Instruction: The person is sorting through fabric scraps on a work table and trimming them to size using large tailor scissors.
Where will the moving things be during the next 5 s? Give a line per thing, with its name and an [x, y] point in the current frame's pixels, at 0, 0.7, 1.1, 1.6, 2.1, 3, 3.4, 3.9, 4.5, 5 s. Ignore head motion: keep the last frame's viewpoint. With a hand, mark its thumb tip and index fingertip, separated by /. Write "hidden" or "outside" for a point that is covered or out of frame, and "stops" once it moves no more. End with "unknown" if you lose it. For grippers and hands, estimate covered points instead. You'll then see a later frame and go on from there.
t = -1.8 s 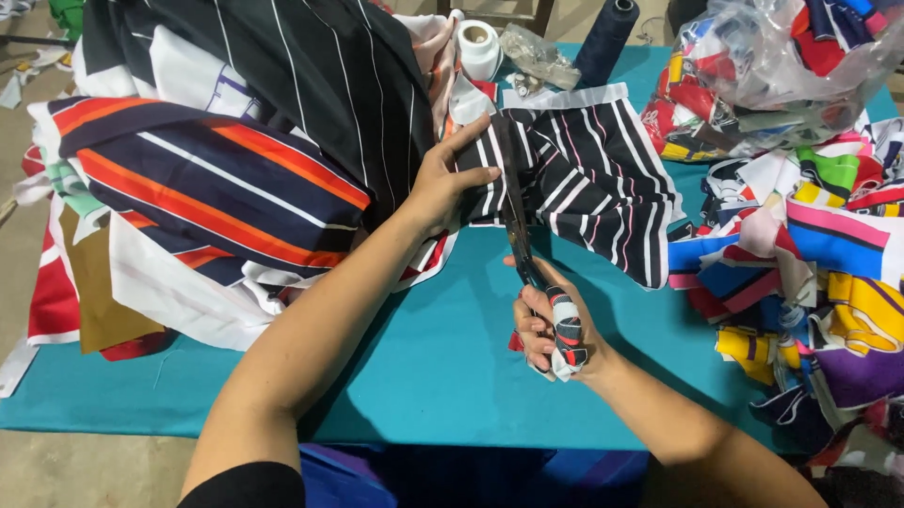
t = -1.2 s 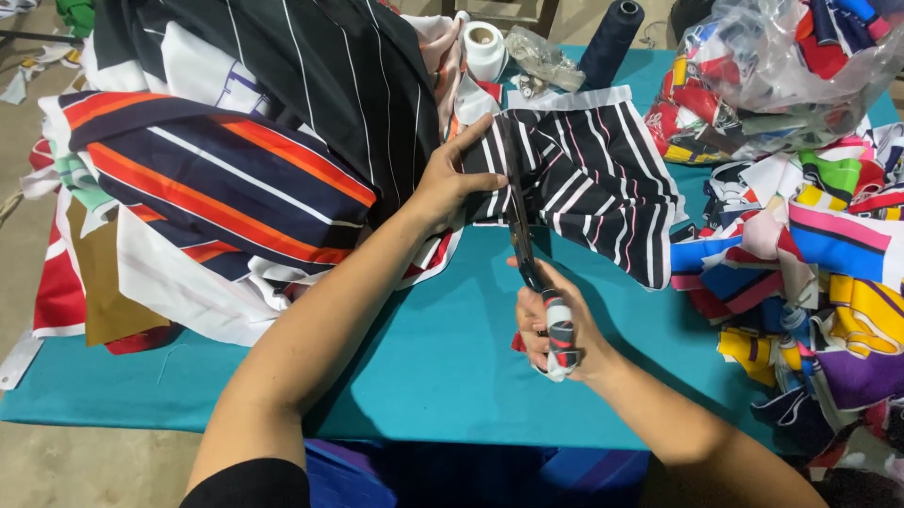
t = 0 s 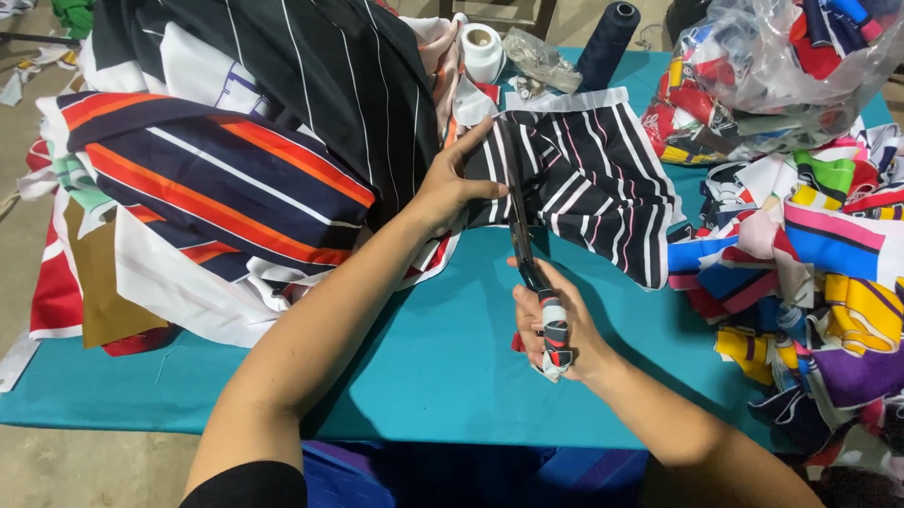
large tailor scissors with cloth-wrapped handles: [521, 247] [526, 245] [539, 242] [798, 306] [627, 202] [778, 220] [575, 221] [575, 225] [676, 221] [619, 194]
black fabric piece with white and pink stripes: [581, 182] [580, 181] [578, 179] [578, 188] [576, 179] [605, 203] [612, 201] [611, 201] [591, 215] [593, 232]
left hand: [507, 193]/[492, 116] [509, 209]/[497, 121] [477, 145]/[488, 128] [486, 157]/[498, 133] [484, 171]/[502, 148] [506, 187]/[527, 180] [501, 186]/[515, 177] [507, 192]/[519, 177] [494, 327]/[503, 340] [526, 148]/[523, 128]
right hand: [516, 289]/[505, 263] [518, 287]/[510, 261] [535, 313]/[541, 265] [690, 348]/[792, 275] [647, 267]/[656, 227] [765, 308]/[781, 246] [594, 291]/[603, 259] [618, 286]/[607, 243] [662, 279]/[661, 254] [627, 258]/[636, 217]

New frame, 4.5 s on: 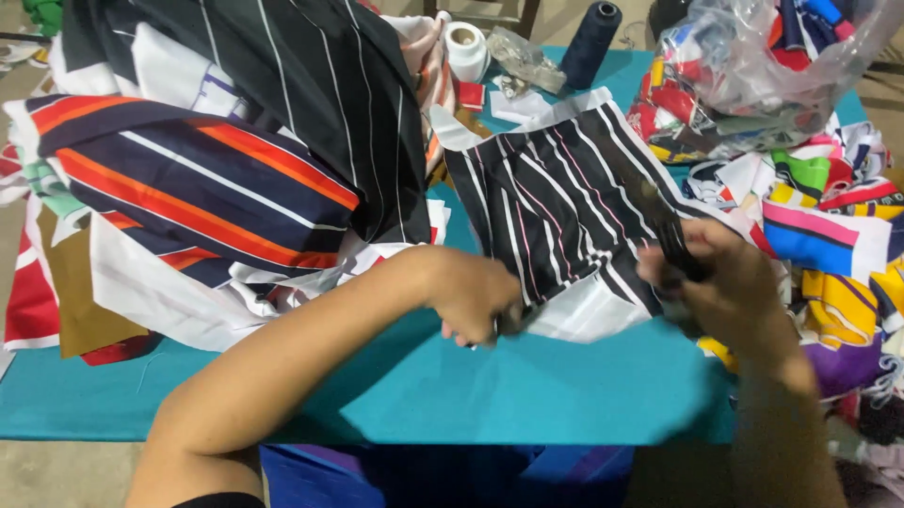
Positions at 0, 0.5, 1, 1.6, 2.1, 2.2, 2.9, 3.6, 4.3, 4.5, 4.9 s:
large tailor scissors with cloth-wrapped handles: [661, 219] [605, 192] [673, 166] [591, 207] [579, 211] [575, 226] [560, 233] [613, 220] [554, 329] [550, 320] [540, 310]
black fabric piece with white and pink stripes: [576, 214] [580, 230] [578, 200] [595, 210] [599, 208] [600, 207] [593, 203] [588, 202] [587, 202] stops
left hand: [483, 329]/[492, 341] [512, 147]/[509, 128] [484, 210]/[462, 193] [508, 225]/[514, 151] [514, 226]/[531, 224] [511, 226]/[528, 223] [489, 187]/[500, 171] [495, 194]/[520, 180] [492, 205]/[503, 156] [491, 208]/[502, 154] [492, 213]/[500, 153]
right hand: [647, 277]/[646, 252] [614, 256]/[621, 215] [621, 231]/[671, 202] [581, 266]/[605, 232] [570, 273]/[587, 241] [569, 283]/[581, 245] [566, 287]/[581, 250] [614, 317]/[587, 255] [583, 349]/[553, 378] [540, 336]/[586, 433] [554, 330]/[576, 421]

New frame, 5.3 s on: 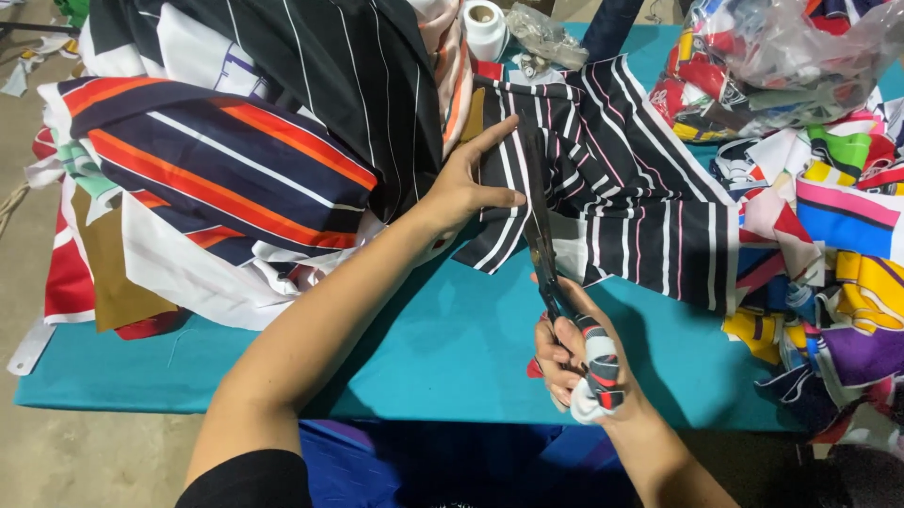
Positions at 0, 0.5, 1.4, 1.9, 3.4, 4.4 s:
left hand: [522, 201]/[517, 119] [520, 204]/[513, 115] [516, 168]/[522, 119] [519, 201]/[517, 109] [512, 164]/[517, 112] [514, 159]/[511, 105]
right hand: [560, 326]/[534, 278] [538, 317]/[525, 275] [525, 328]/[529, 278] [530, 322]/[529, 274] [520, 322]/[525, 276] [517, 318]/[525, 269]

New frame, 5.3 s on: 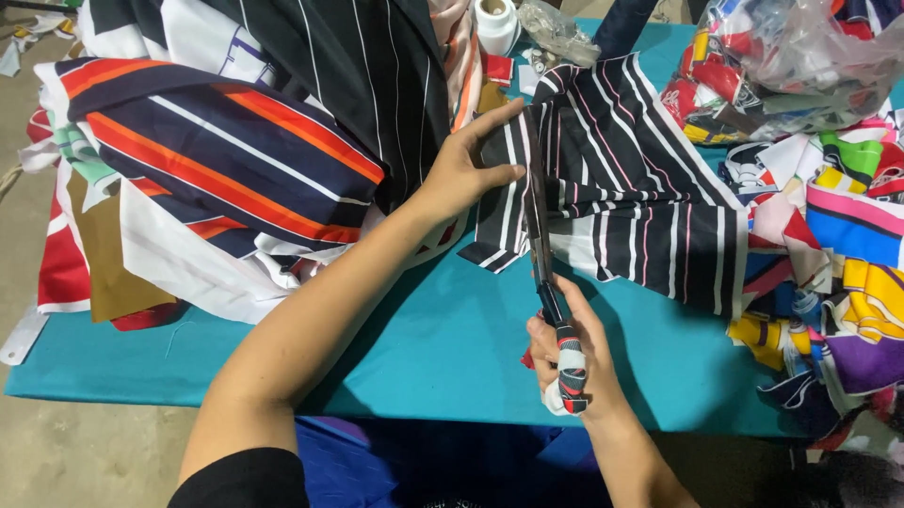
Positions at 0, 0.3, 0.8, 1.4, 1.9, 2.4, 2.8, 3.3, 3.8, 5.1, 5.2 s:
large tailor scissors with cloth-wrapped handles: [542, 270] [543, 264] [677, 316] [638, 138] [736, 125] [608, 143] [633, 145] [589, 198] [621, 226] [546, 215] [543, 214]
black fabric piece with white and pink stripes: [612, 181] [611, 182] [609, 179] [601, 173] [625, 170] [640, 170] [626, 167] [634, 159] [614, 163] [624, 179] [623, 178]
left hand: [522, 173]/[522, 104] [527, 189]/[523, 97] [478, 134]/[498, 108] [487, 150]/[520, 139] [527, 205]/[563, 171] [525, 168]/[550, 157] [519, 174]/[547, 159] [507, 150]/[521, 121] [494, 138]/[492, 95] [507, 160]/[475, 76] [505, 164]/[475, 82]
right hand: [532, 321]/[531, 274] [533, 314]/[539, 267] [658, 383]/[686, 301] [637, 227]/[672, 146] [707, 199]/[764, 130] [583, 210]/[622, 156] [590, 219]/[627, 151] [668, 237]/[583, 208] [694, 249]/[588, 223] [573, 261]/[542, 219] [565, 261]/[544, 219]

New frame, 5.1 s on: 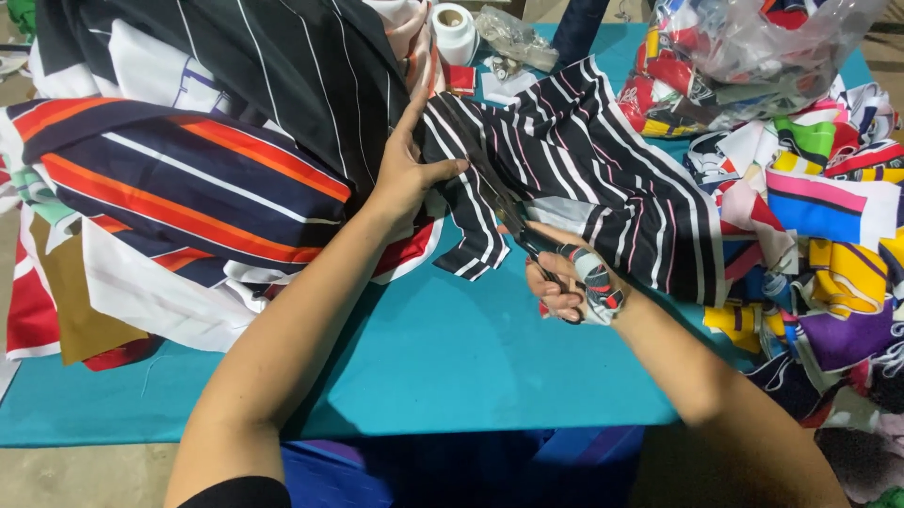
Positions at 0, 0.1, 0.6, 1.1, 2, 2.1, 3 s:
left hand: [466, 167]/[428, 87] [465, 171]/[429, 92] [467, 173]/[431, 92] [468, 174]/[431, 92] [433, 118]/[436, 89] [435, 121]/[435, 94] [469, 163]/[438, 85]

